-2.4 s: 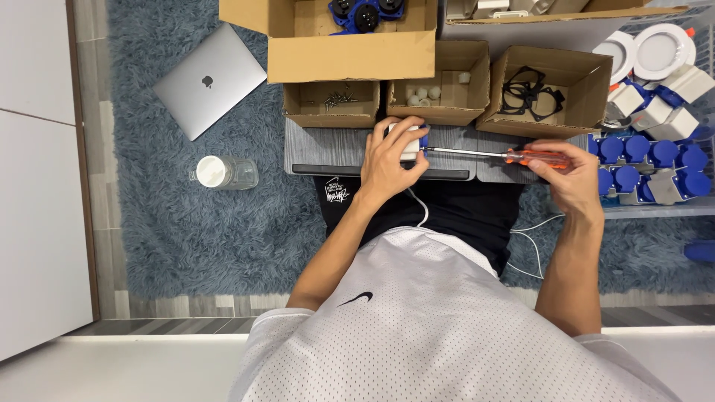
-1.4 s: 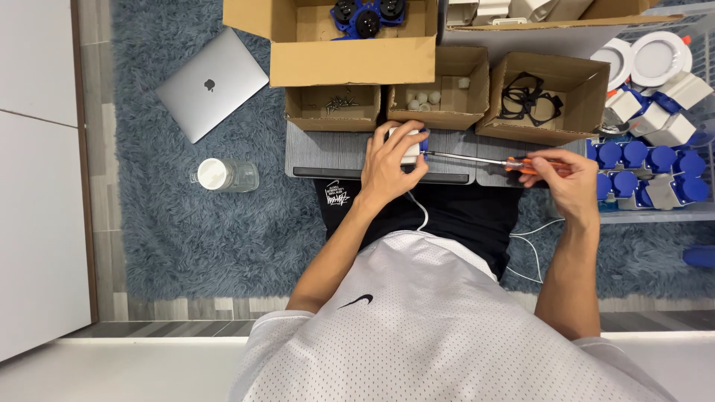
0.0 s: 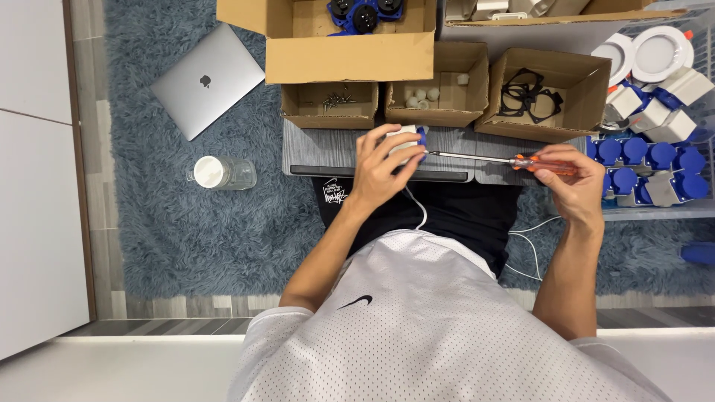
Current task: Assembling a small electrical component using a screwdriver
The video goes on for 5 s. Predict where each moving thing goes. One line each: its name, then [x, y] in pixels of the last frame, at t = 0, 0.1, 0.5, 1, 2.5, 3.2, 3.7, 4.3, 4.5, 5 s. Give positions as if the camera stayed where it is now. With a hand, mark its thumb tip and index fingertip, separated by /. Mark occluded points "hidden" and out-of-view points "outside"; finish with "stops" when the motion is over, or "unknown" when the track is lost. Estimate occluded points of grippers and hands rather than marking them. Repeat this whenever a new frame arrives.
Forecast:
left hand: [423, 153]/[421, 150] [413, 148]/[410, 146] [346, 103]/[339, 108] [420, 164]/[409, 131] [422, 156]/[420, 143] [416, 159]/[424, 142] stops
right hand: [535, 171]/[543, 158] [537, 171]/[545, 158] [541, 169]/[551, 155] [555, 161]/[559, 151] [541, 164]/[547, 155] [536, 161]/[530, 159] [544, 159]/[539, 157] [542, 156]/[533, 156] [541, 151]/[527, 160] [528, 170]/[531, 157]

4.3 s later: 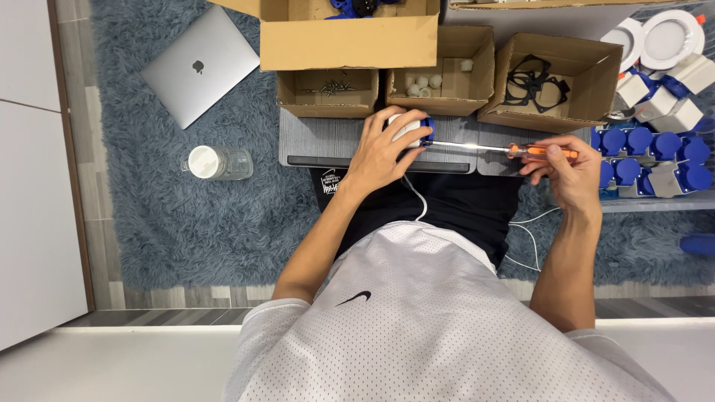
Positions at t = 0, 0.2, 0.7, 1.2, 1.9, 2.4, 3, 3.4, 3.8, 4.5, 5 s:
right hand: [547, 146]/[537, 146] [546, 140]/[531, 150] [532, 160]/[535, 146] [541, 141]/[532, 150] [538, 144]/[534, 145] [535, 138]/[523, 151] [542, 142]/[530, 143] [534, 156]/[535, 142] [536, 151]/[534, 145] stops

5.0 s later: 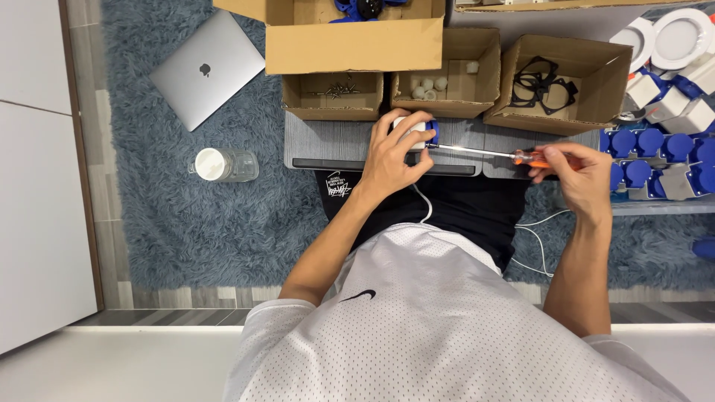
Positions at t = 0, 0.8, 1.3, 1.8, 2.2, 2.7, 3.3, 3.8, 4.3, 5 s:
orange-handled screwdriver: [515, 156] [515, 156] [516, 155] [516, 155] [516, 159] [517, 157] [517, 158] [520, 158] [527, 159] [540, 142]
left hand: [424, 146]/[431, 137] [423, 146]/[431, 137] [424, 146]/[432, 137] [424, 146]/[431, 137] [425, 146]/[431, 137] [425, 146]/[431, 137] [425, 146]/[430, 137] [427, 146]/[431, 137] [432, 147]/[436, 142] [399, 141]/[388, 137]
right hand: [545, 149]/[537, 150] [542, 154]/[539, 148] [548, 148]/[537, 149] [535, 166]/[545, 149] [540, 156]/[539, 151] [536, 171]/[545, 158] [540, 166]/[544, 154] [538, 174]/[550, 158] [547, 173]/[561, 159] [575, 159]/[579, 146]

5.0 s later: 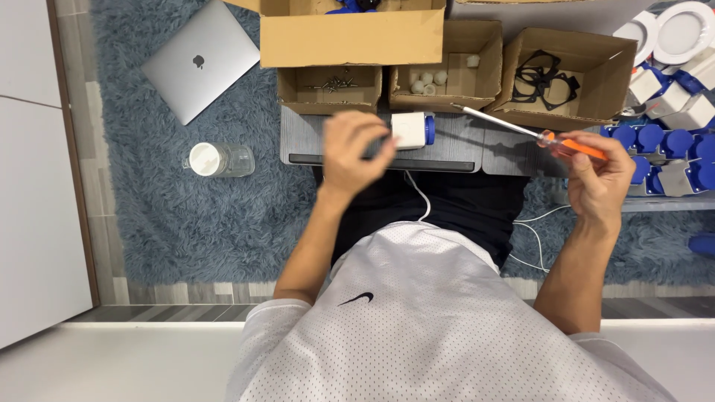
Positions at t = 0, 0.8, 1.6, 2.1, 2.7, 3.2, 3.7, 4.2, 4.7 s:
orange-handled screwdriver: [541, 137] [536, 143] [522, 146] [516, 152] stops
left hand: [398, 136]/[386, 133] [427, 150]/[421, 131] [429, 149]/[432, 133] stops
right hand: [576, 155]/[580, 142] [593, 141]/[602, 137] [569, 139]/[574, 137] [549, 159]/[557, 146] [549, 147]/[543, 150] [544, 167]/[554, 142] [542, 165]/[553, 151] [546, 153]/[546, 148] [543, 148]/[542, 150]

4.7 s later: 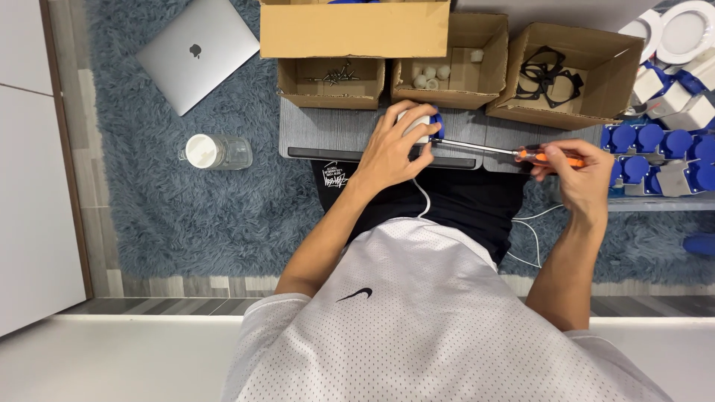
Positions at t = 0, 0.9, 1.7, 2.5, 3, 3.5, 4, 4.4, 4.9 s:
right hand: [546, 146]/[544, 148] [540, 161]/[553, 142] [552, 137]/[545, 143] [547, 151]/[558, 140] [546, 151]/[547, 146] [538, 165]/[550, 159] [566, 133]/[554, 145] [574, 121]/[554, 140] [582, 119]/[563, 139]

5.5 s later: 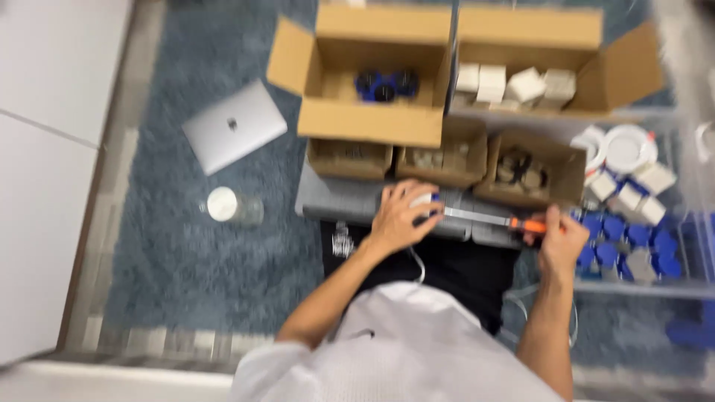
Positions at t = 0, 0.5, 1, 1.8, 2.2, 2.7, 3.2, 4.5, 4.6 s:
orange-handled screwdriver: [508, 222] [506, 230] [503, 231] [510, 218] [512, 218] [510, 220] [503, 216] [483, 205] [484, 203]
left hand: [439, 217]/[441, 208] [444, 222]/[442, 207] [449, 228]/[447, 207] [450, 225]/[446, 206] [461, 230]/[461, 229] [442, 235]/[461, 235] [351, 156]/[356, 155] [434, 217]/[436, 190] [435, 216]/[438, 187]
right hand: [556, 204]/[540, 219] [549, 214]/[535, 228] [541, 222]/[528, 224] [553, 210]/[537, 217] [555, 209]/[541, 214] [552, 216]/[544, 222] [520, 224]/[532, 219] [495, 208]/[504, 205] [498, 204]/[505, 202]

